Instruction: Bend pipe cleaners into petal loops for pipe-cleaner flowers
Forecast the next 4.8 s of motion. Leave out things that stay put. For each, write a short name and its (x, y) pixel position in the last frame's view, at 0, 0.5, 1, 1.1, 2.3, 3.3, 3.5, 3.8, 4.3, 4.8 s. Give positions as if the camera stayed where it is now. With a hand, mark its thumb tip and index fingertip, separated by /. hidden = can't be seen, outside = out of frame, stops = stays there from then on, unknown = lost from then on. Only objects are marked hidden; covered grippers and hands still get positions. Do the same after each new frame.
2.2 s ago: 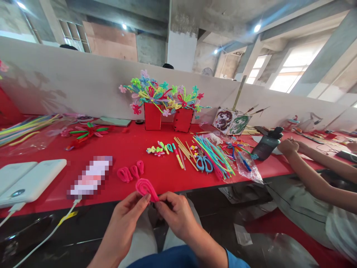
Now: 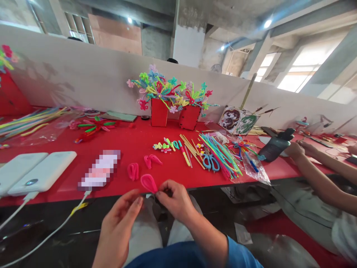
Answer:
pink pipe-cleaner petal loop: (149, 183) (172, 216) (173, 216) (171, 214) (165, 205) (173, 212) (175, 215) (177, 218) (180, 222) (182, 225)
left hand: (140, 199)/(138, 194) (168, 207)/(168, 204) (168, 205)/(166, 208) (166, 204)/(165, 208) (157, 196)/(158, 196) (169, 209)/(168, 206) (172, 212)/(172, 215) (171, 210)/(170, 206) (172, 215)/(173, 214) (177, 212)/(178, 225)
right hand: (157, 193)/(156, 195) (172, 215)/(172, 224) (172, 215)/(172, 224) (172, 216)/(173, 226) (173, 219)/(174, 224) (173, 223)/(172, 222) (175, 224)/(176, 231) (175, 227)/(175, 224) (177, 223)/(181, 232) (180, 226)/(183, 233)

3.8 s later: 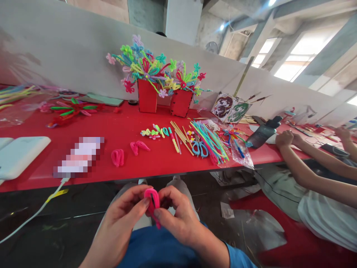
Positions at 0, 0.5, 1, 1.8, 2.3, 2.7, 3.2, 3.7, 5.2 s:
pink pipe-cleaner petal loop: (152, 202) (155, 206) (156, 209) (159, 209) (163, 194) (163, 191) (163, 190) (166, 193) (165, 181)
left hand: (150, 195)/(150, 191) (150, 199)/(152, 198) (155, 196)/(155, 209) (156, 198)/(156, 211) (164, 202)/(162, 218) (163, 199)/(161, 215) (162, 199)/(161, 211) (163, 204)/(163, 210) (160, 196)/(163, 204)
right hand: (153, 210)/(154, 207) (155, 207)/(160, 214) (156, 209)/(161, 215) (161, 199)/(165, 204) (171, 191)/(166, 189) (172, 188)/(167, 188) (170, 189)/(169, 192) (170, 186)/(169, 192) (165, 188)/(165, 194)

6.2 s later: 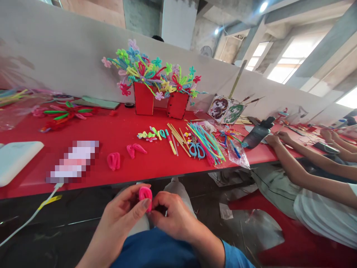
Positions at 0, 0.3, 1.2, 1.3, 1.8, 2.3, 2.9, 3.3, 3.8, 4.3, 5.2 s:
pink pipe-cleaner petal loop: (146, 197) (142, 200) (145, 198) (146, 196) (147, 198) (149, 194) (148, 196) (147, 199) (147, 196) (139, 197) (110, 163)
left hand: (148, 197)/(148, 188) (146, 195)/(145, 198) (141, 193)/(141, 191) (140, 192)/(140, 191) (144, 194)/(144, 194) (140, 191)/(146, 191) (143, 192)/(142, 193) (141, 196)/(142, 195) (141, 194)/(141, 192) (138, 191)/(138, 194) (110, 168)/(112, 164)
right hand: (151, 215)/(150, 219) (151, 216)/(148, 220) (153, 211)/(155, 213) (155, 204)/(157, 207) (158, 205)/(159, 208) (159, 202)/(160, 205) (157, 204)/(160, 208) (159, 209)/(160, 211) (155, 206)/(158, 209) (152, 210)/(152, 215) (132, 163)/(134, 165)

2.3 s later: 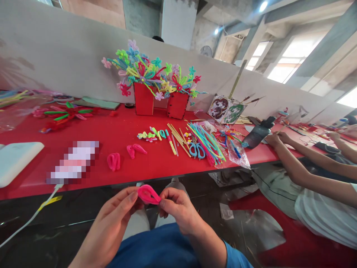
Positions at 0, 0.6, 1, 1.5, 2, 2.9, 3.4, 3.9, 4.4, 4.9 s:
pink pipe-cleaner petal loop: (148, 195) (148, 196) (147, 199) (147, 197) (140, 198) (114, 164) (118, 160) stops
pink pipe-cleaner petal loop: (114, 162) (114, 162) (114, 162) (114, 162) (114, 162) (116, 157) (120, 159) (130, 184) (135, 187) (132, 186)
left hand: (139, 192)/(146, 191) (143, 193)/(142, 193) (141, 197)/(142, 196) (141, 194)/(141, 193) (138, 192)/(137, 195) (110, 168)/(111, 165) (125, 174)/(124, 176) (128, 180)/(129, 178) (127, 180)/(129, 179) (122, 179)/(125, 178)
right hand: (159, 202)/(160, 206) (156, 204)/(160, 208) (159, 209)/(160, 211) (154, 206)/(158, 210) (152, 210)/(152, 216) (132, 163)/(133, 165) (125, 171)/(123, 173) (140, 194)/(137, 201) (145, 196)/(143, 202) (144, 198)/(142, 200)

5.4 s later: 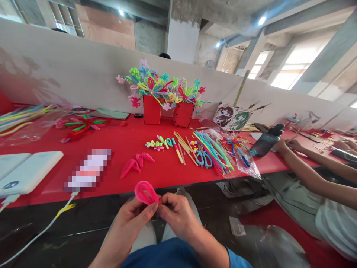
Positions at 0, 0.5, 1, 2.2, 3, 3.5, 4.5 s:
pink pipe-cleaner petal loop: (128, 167) (128, 167) (128, 167) (128, 167) (126, 192) (119, 194) (114, 193)
pink pipe-cleaner petal loop: (146, 193) (148, 192) (151, 175) (130, 166) stops
left hand: (157, 202)/(159, 199) (150, 197)/(152, 192) (131, 200)/(132, 199) (115, 205)/(119, 209) (109, 187)/(114, 184) (123, 198)/(123, 196) (117, 192)/(117, 188)
right hand: (156, 208)/(156, 214) (155, 206)/(157, 213) (158, 184)/(157, 191) (127, 176)/(125, 177) (131, 195)/(130, 202) (128, 198)/(126, 200) (116, 203)/(113, 207)

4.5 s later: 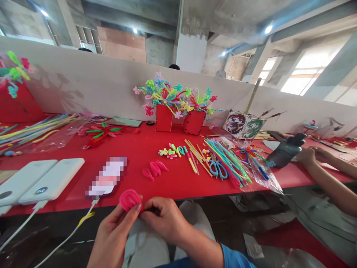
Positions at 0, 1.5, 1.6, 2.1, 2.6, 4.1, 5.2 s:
pink pipe-cleaner petal loop: (131, 201) (129, 194) (130, 195) (129, 192) (142, 182) (140, 179) (132, 183)
left hand: (142, 204)/(139, 199) (145, 182)/(145, 188) (146, 182)/(146, 189) (142, 180)/(143, 185) (139, 181)/(138, 182) (144, 182)/(142, 178) (144, 187)/(144, 185)
right hand: (139, 215)/(136, 218) (151, 182)/(151, 188) (149, 182)/(151, 189) (148, 184)/(146, 186) (153, 180)/(152, 182) (164, 170)/(163, 172) (152, 182)/(151, 179)

